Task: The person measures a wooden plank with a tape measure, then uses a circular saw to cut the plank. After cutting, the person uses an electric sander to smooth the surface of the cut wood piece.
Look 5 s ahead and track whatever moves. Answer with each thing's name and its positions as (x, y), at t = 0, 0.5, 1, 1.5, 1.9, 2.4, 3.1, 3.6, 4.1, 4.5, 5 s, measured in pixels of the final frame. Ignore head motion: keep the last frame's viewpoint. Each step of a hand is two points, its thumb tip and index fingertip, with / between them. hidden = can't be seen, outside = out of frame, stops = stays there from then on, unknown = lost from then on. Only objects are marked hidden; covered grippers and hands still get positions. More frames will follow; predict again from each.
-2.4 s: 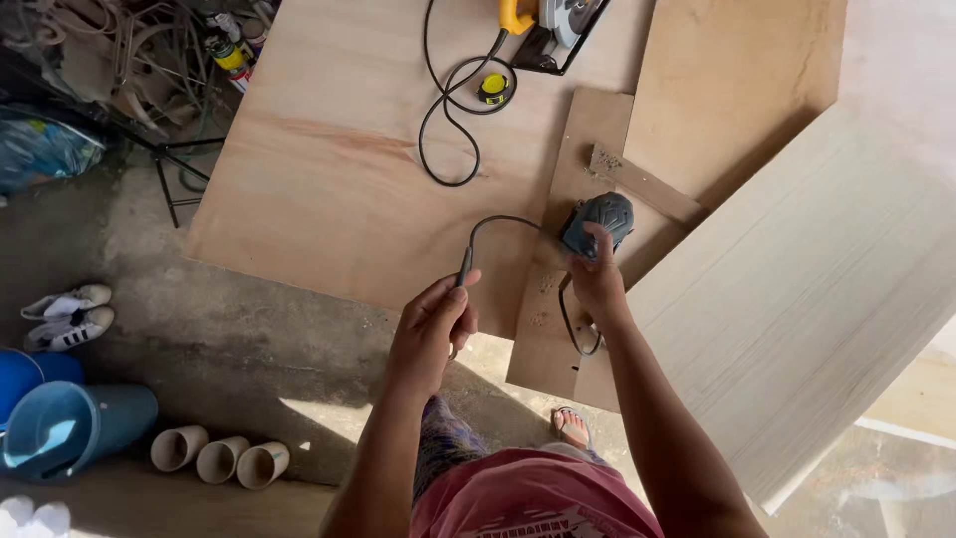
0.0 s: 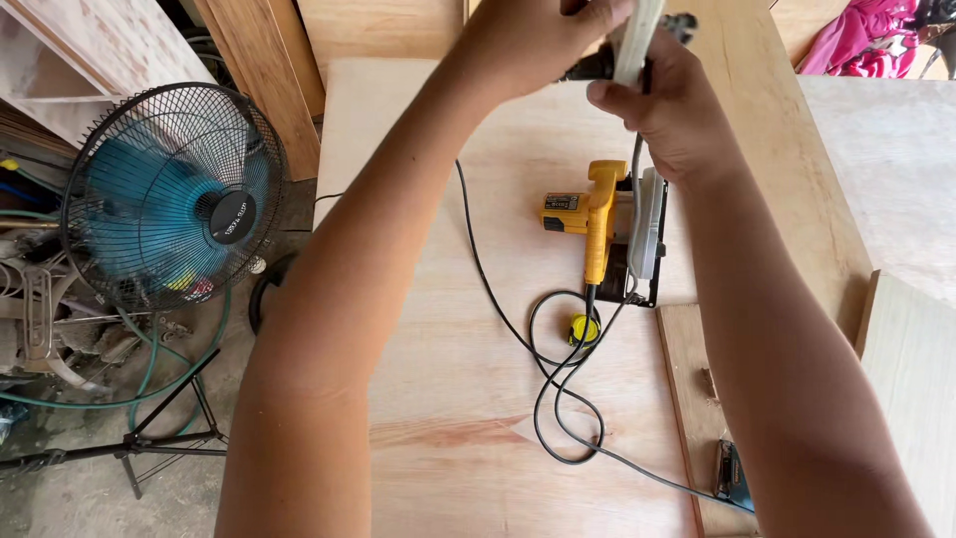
blue electric palm sander: (733, 475) (733, 475) (733, 475) (733, 475) (733, 475) (733, 475) (733, 475) (765, 469) outside outside outside
white power strip: (638, 37) (580, 60) (591, 86) (597, 83) (591, 84) (584, 109) (564, 113) hidden hidden hidden hidden
circular saw's black plug and cord: hidden (569, 104) (492, 355) stops
right hand: (598, 92)/(609, 24) (573, 101)/(561, 87) (613, 116)/(584, 134) (641, 251)/(638, 226) (619, 233)/(632, 225) (616, 219)/(607, 230) (610, 277)/(609, 243) (756, 503)/(812, 469) outside outside outside

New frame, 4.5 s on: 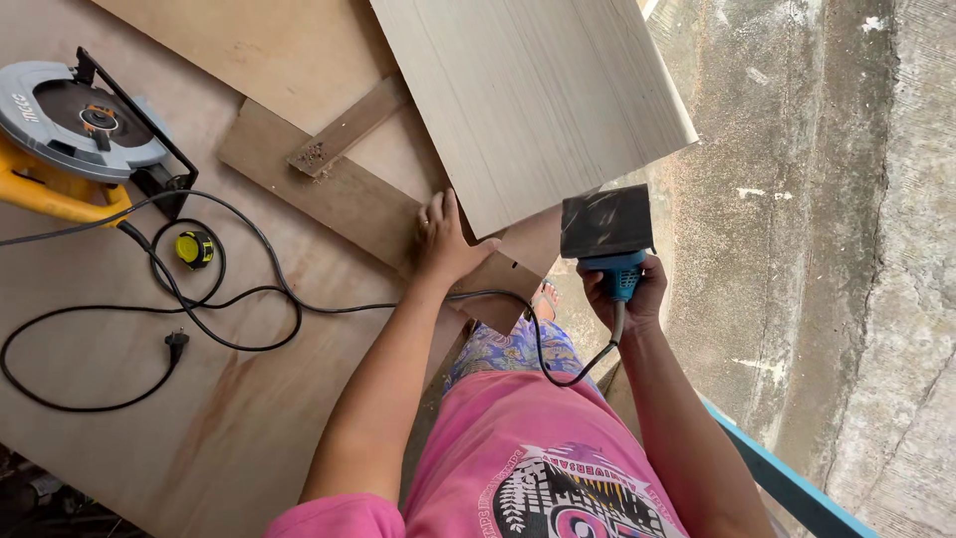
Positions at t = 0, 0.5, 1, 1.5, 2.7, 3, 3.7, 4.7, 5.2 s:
blue electric palm sander: (609, 242) (386, 285) (287, 414) (300, 406) (300, 406) (300, 406) (295, 412) (598, 419) (661, 335)
rectangular plywood panel: (526, 82) (526, 82) (526, 82) (526, 82) (405, 206) (414, 222) (414, 222) (384, 203) (349, 79)
left hand: (496, 241)/(449, 190) (388, 348)/(389, 336) (247, 515)/(243, 512) (406, 267)/(400, 256) (426, 320)/(432, 333) (452, 376)/(450, 377) (373, 506)/(373, 491) (428, 346)/(440, 331) (600, 302)/(549, 223)
right hand: (636, 250)/(610, 235) (392, 297)/(402, 267) (288, 454)/(258, 408) (552, 155)/(575, 155) (587, 217)/(608, 225) (554, 320)/(563, 307) (285, 442)/(262, 408) (636, 442)/(613, 437) (718, 370)/(692, 368)

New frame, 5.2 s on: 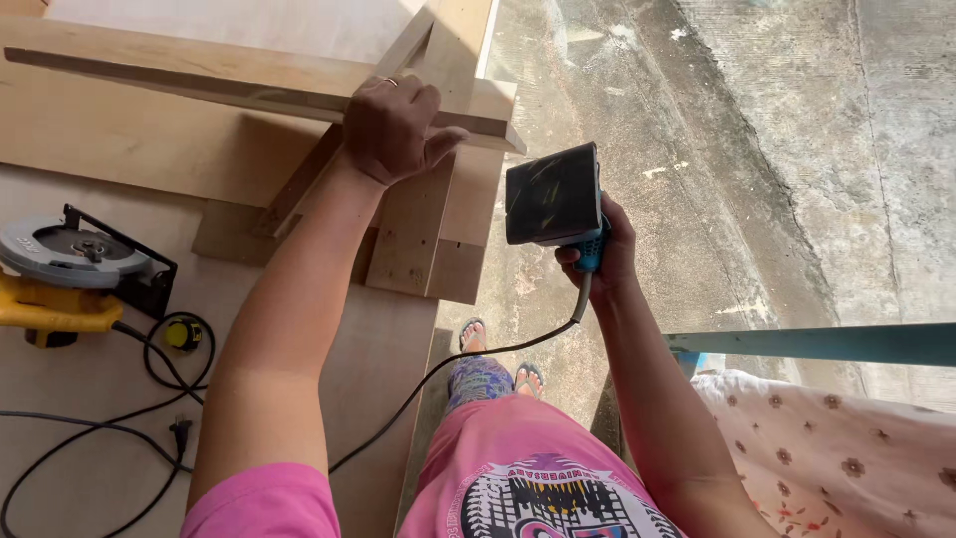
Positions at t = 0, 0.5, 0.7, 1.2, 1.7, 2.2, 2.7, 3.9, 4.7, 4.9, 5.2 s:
blue electric palm sander: (560, 205) (593, 181) (610, 212) (579, 265) (446, 253) (508, 264) (443, 247) (474, 266) (531, 290) (529, 288) (534, 278)
rectangular plywood panel: (269, 87) (345, 64) (339, 124) (362, 160) stops
left hand: (467, 136)/(423, 115) outside (526, 41)/(476, 72) (457, 152)/(451, 134) (388, 205)/(395, 188) (390, 205)/(396, 189) stops
right hand: (598, 195)/(582, 203) (631, 161)/(614, 170) (642, 199)/(630, 206) (585, 257)/(608, 247) (439, 275)/(433, 229) (506, 265)/(519, 229) (434, 264)/(430, 216) (466, 285)/(467, 241) (536, 273)/(554, 268) (533, 270)/(547, 272) (538, 264)/(554, 263)

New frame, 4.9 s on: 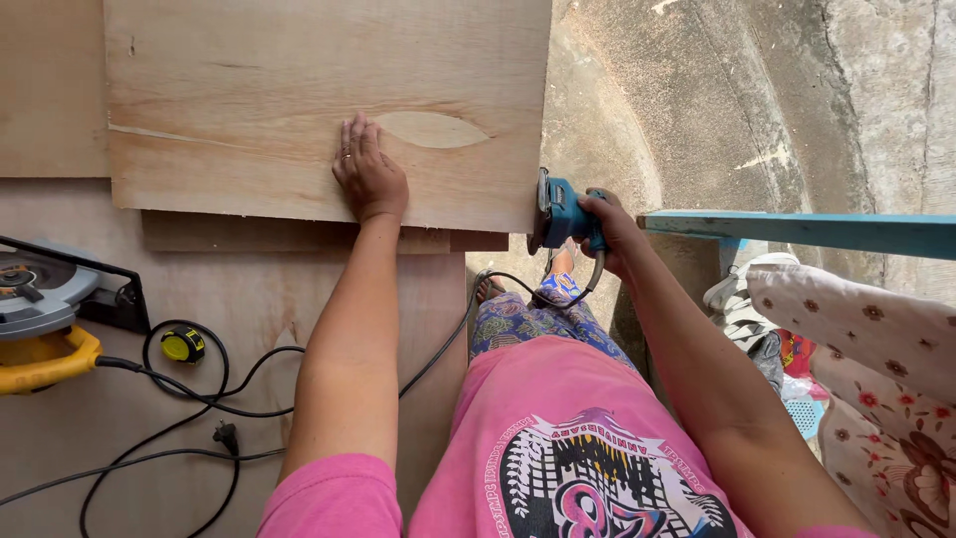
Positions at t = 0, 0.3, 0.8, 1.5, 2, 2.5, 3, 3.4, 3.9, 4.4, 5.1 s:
blue electric palm sander: (568, 214) (575, 204) (549, 193) (532, 170) (521, 137) (462, 141) (509, 104) (517, 79) (459, 78) (519, 15) outside
left hand: (372, 147)/(378, 126) (375, 149)/(379, 128) (375, 151)/(382, 124) (377, 151)/(382, 130) (370, 145)/(378, 132) (371, 150)/(379, 132) (370, 148)/(380, 133) (375, 152)/(380, 129) (411, 137)/(375, 104) stops
right hand: (577, 199)/(589, 192) (586, 194)/(600, 183) (554, 204)/(581, 155) (529, 187)/(533, 127) (529, 148)/(536, 87) (467, 158)/(455, 97) (511, 117)/(511, 53) (523, 86)/(518, 29) (466, 94)/(453, 24) (521, 26)/outside outside

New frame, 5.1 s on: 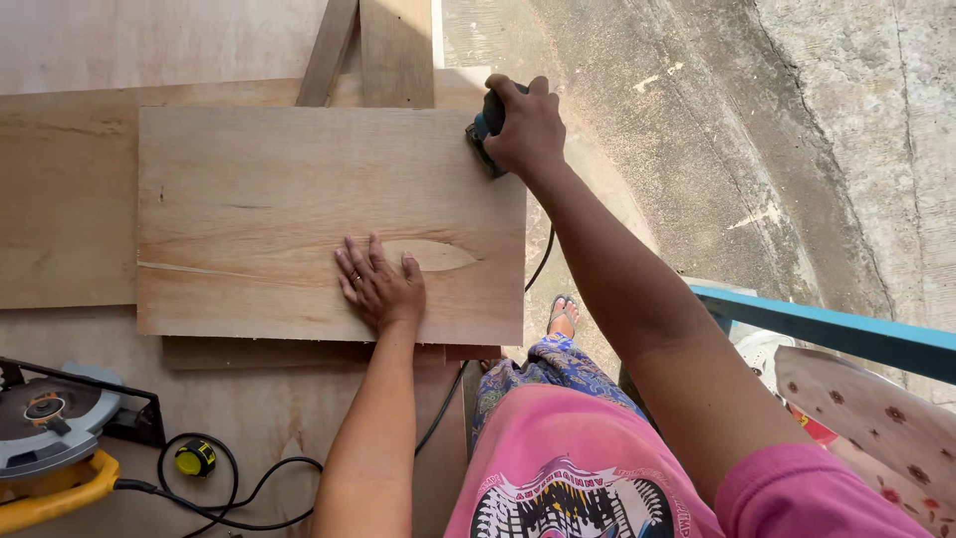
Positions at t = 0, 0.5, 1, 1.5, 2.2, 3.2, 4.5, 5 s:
blue electric palm sander: (493, 129) (532, 105) (548, 132) (559, 158) (559, 134) (476, 126) (508, 195) (553, 211)
right hand: (496, 136)/(491, 88) (542, 102)/(547, 50) (553, 135)/(573, 91) (567, 147)/(582, 131) (573, 126)/(584, 111) (473, 140)/(473, 89) (520, 195)/(520, 143) (563, 205)/(584, 173)

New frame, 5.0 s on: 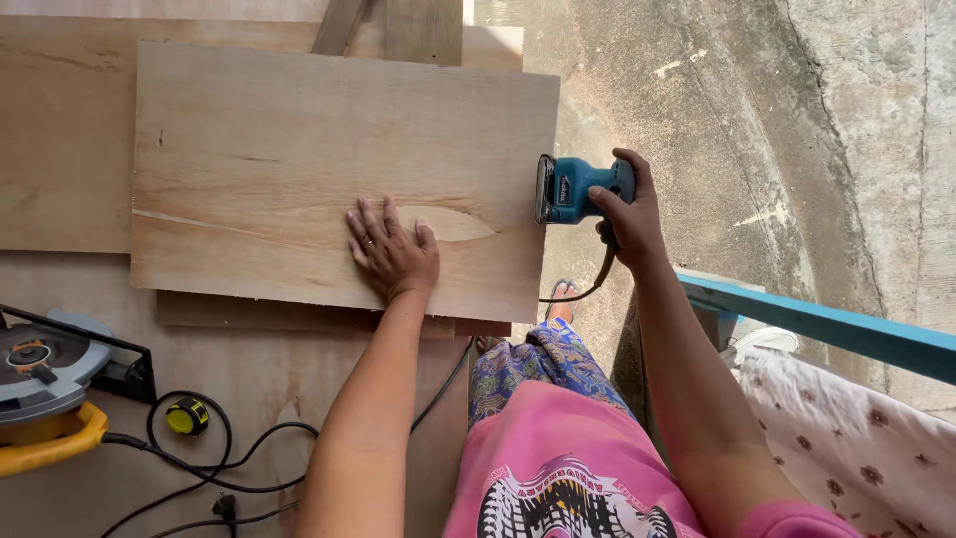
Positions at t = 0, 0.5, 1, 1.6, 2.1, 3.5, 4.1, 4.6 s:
blue electric palm sander: (581, 190) (589, 194) (543, 192) (550, 165) (524, 185) (569, 212) (581, 247) (583, 292)
left hand: (422, 227)/(389, 201) (420, 227)/(386, 200) (418, 227)/(390, 199) (408, 229)/(391, 198) (407, 227)/(389, 198) (465, 259)/(444, 223) stops
right hand: (593, 185)/(618, 152) (603, 190)/(614, 166) (537, 199)/(540, 148) (549, 177)/(558, 122) (529, 196)/(525, 142) (575, 216)/(599, 171) (594, 237)/(610, 218) (593, 277)/(600, 259)

